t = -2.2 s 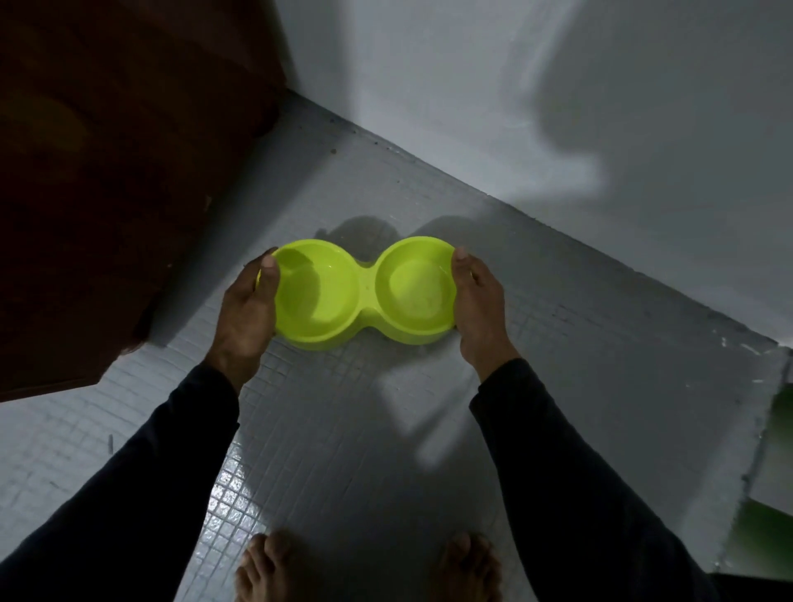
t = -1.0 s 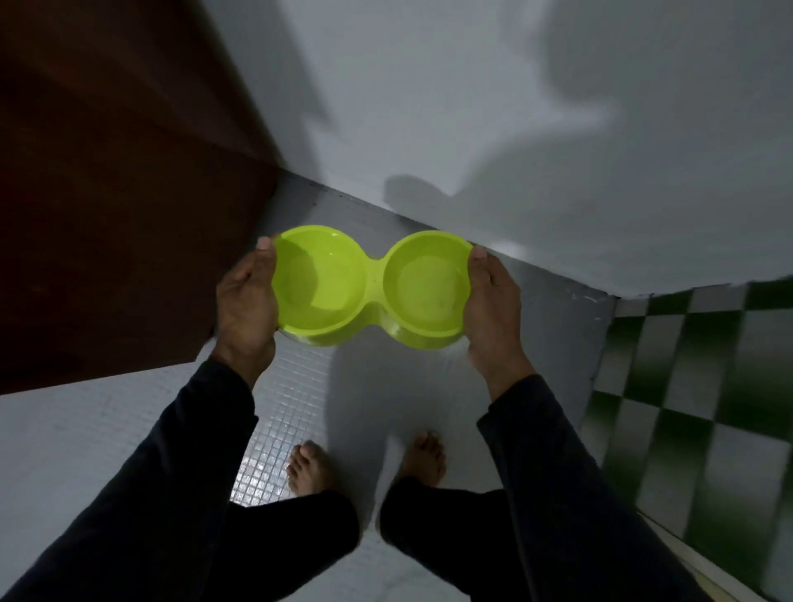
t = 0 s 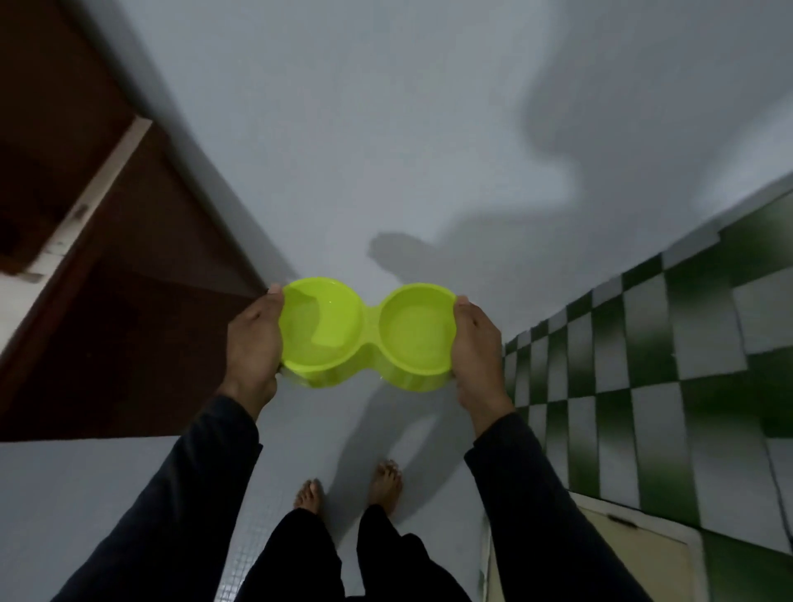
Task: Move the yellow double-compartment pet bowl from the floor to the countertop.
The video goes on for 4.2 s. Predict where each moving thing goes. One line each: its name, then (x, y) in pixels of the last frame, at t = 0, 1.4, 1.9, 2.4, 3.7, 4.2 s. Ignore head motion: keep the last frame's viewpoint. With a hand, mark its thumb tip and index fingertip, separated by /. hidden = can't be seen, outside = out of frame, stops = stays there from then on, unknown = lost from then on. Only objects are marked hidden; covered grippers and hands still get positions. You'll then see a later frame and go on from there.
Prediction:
yellow double pet bowl: (368, 333) (777, 596) hidden hidden hidden hidden
left hand: (284, 284)/(296, 290) (727, 313)/(691, 307) unknown
right hand: (463, 298)/(446, 300) outside unknown

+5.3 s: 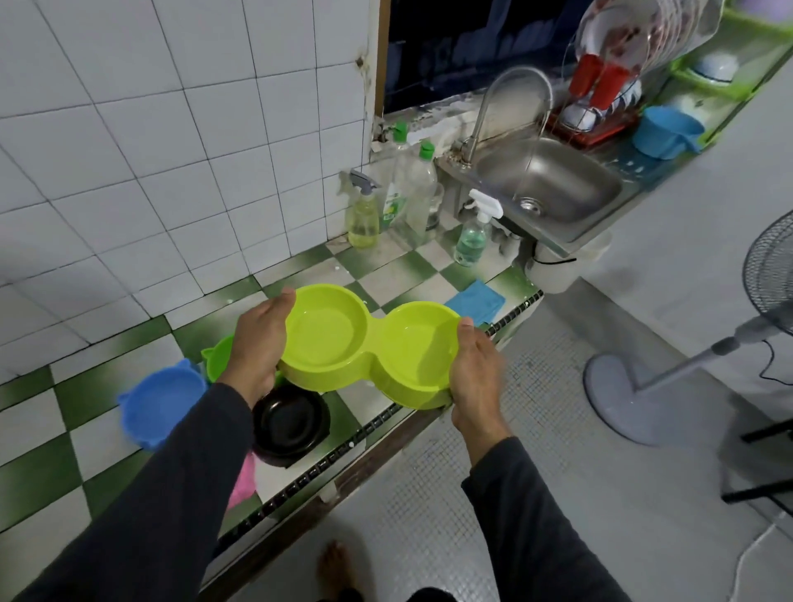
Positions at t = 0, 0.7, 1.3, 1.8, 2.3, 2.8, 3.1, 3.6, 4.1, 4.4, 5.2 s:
yellow double pet bowl: (370, 344) (376, 318) (371, 325) (374, 331) stops
left hand: (290, 289)/(297, 294) (318, 273)/(317, 287) (329, 281)/(332, 279) (331, 294)/(334, 288) (329, 304)/(330, 291) (325, 306)/(331, 292) (341, 306)/(323, 290) (334, 322)/(319, 306) (277, 350)/(253, 320) (238, 389)/(203, 357) outside
right hand: (471, 319)/(457, 321) (448, 309)/(443, 312) (427, 334)/(427, 343) (424, 348)/(422, 361) (423, 350)/(424, 353) (420, 348)/(421, 351) (412, 344)/(425, 345) (397, 324)/(413, 308) (350, 328)/(367, 292) (322, 350)/(339, 301) (315, 579)/(311, 450)

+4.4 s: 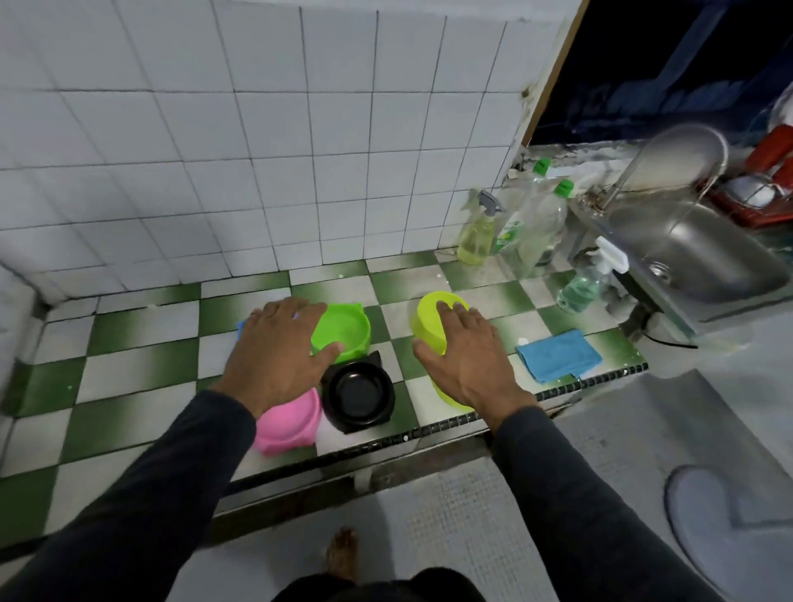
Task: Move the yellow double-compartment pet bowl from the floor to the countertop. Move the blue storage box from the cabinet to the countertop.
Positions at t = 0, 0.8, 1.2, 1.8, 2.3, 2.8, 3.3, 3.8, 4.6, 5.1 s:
left hand: (341, 345)/(321, 311) (229, 583)/(174, 506) outside outside outside (199, 594)/(185, 573) (209, 524)/(202, 510) (214, 495)/(209, 484) (217, 467)/(200, 455) (215, 476)/(197, 463)
right hand: (416, 338)/(443, 301) (374, 523)/(393, 417) outside/(263, 530) outside outside/(252, 593) (249, 577)/(269, 535) (264, 508)/(277, 480) (267, 481)/(278, 459) (275, 454)/(282, 437) (274, 464)/(279, 448)

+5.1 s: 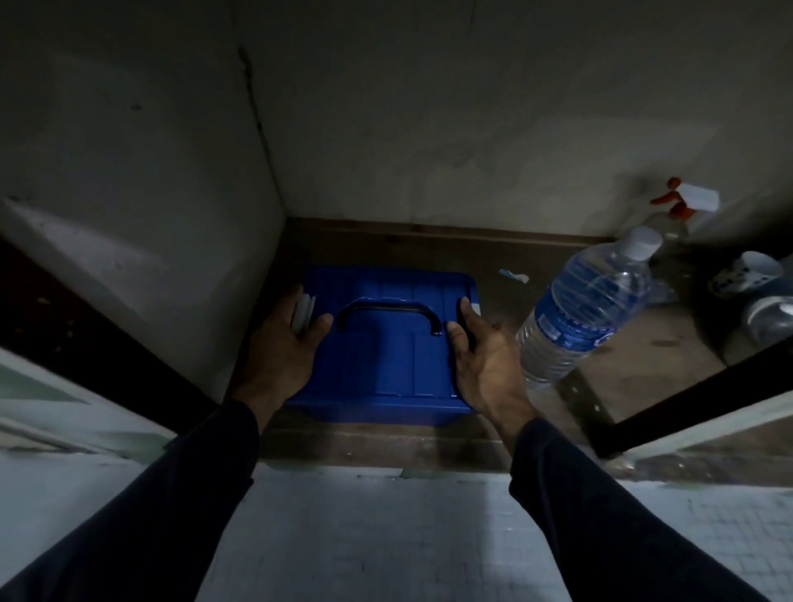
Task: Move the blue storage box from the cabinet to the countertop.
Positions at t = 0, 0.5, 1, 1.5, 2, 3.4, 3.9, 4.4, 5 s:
blue storage box with handle: (384, 343) (400, 501) hidden hidden hidden hidden hidden hidden hidden
left hand: (327, 314)/(297, 285) (301, 421)/(261, 375) outside/(35, 566) unknown
right hand: (453, 327)/(462, 303) (482, 425)/(490, 384) outside unknown

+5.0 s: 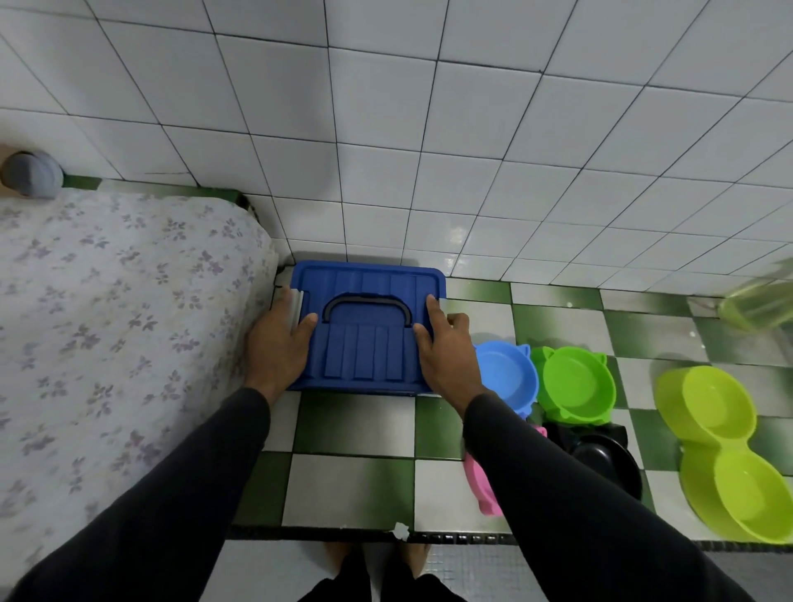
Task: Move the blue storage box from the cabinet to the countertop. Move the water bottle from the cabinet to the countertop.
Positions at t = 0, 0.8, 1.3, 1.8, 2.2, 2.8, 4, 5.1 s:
water bottle with blue label: (461, 484) (461, 484) (461, 484) (461, 484) (461, 484) (461, 484) (461, 484) (460, 448)
left hand: (312, 313)/(284, 288) (378, 427)/(356, 387) outside/(366, 553) outside outside outside (460, 518)/(436, 470) (457, 457)/(453, 440)
right hand: (418, 323)/(435, 294) (467, 422)/(484, 371) outside/(550, 516) outside outside outside (459, 498)/(482, 468) (447, 461)/(462, 439)

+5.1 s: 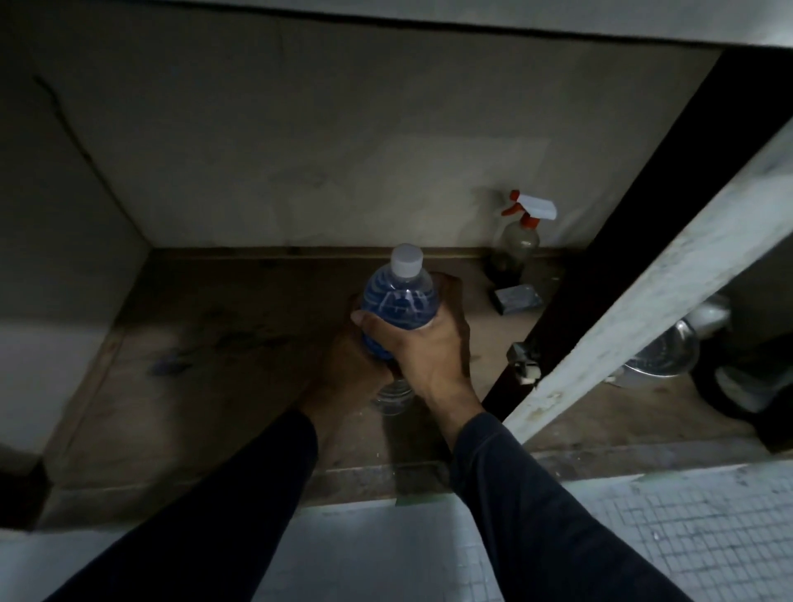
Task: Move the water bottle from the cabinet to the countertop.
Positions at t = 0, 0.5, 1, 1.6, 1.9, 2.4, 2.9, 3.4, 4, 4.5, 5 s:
water bottle with blue label: (398, 320) (394, 348) (392, 487) hidden hidden hidden hidden hidden hidden hidden hidden
left hand: (398, 354)/(385, 317) (410, 381)/(399, 340) (423, 510)/(418, 437) unknown
right hand: (354, 322)/(397, 286) (348, 354)/(402, 301) (315, 485)/(408, 392) unknown

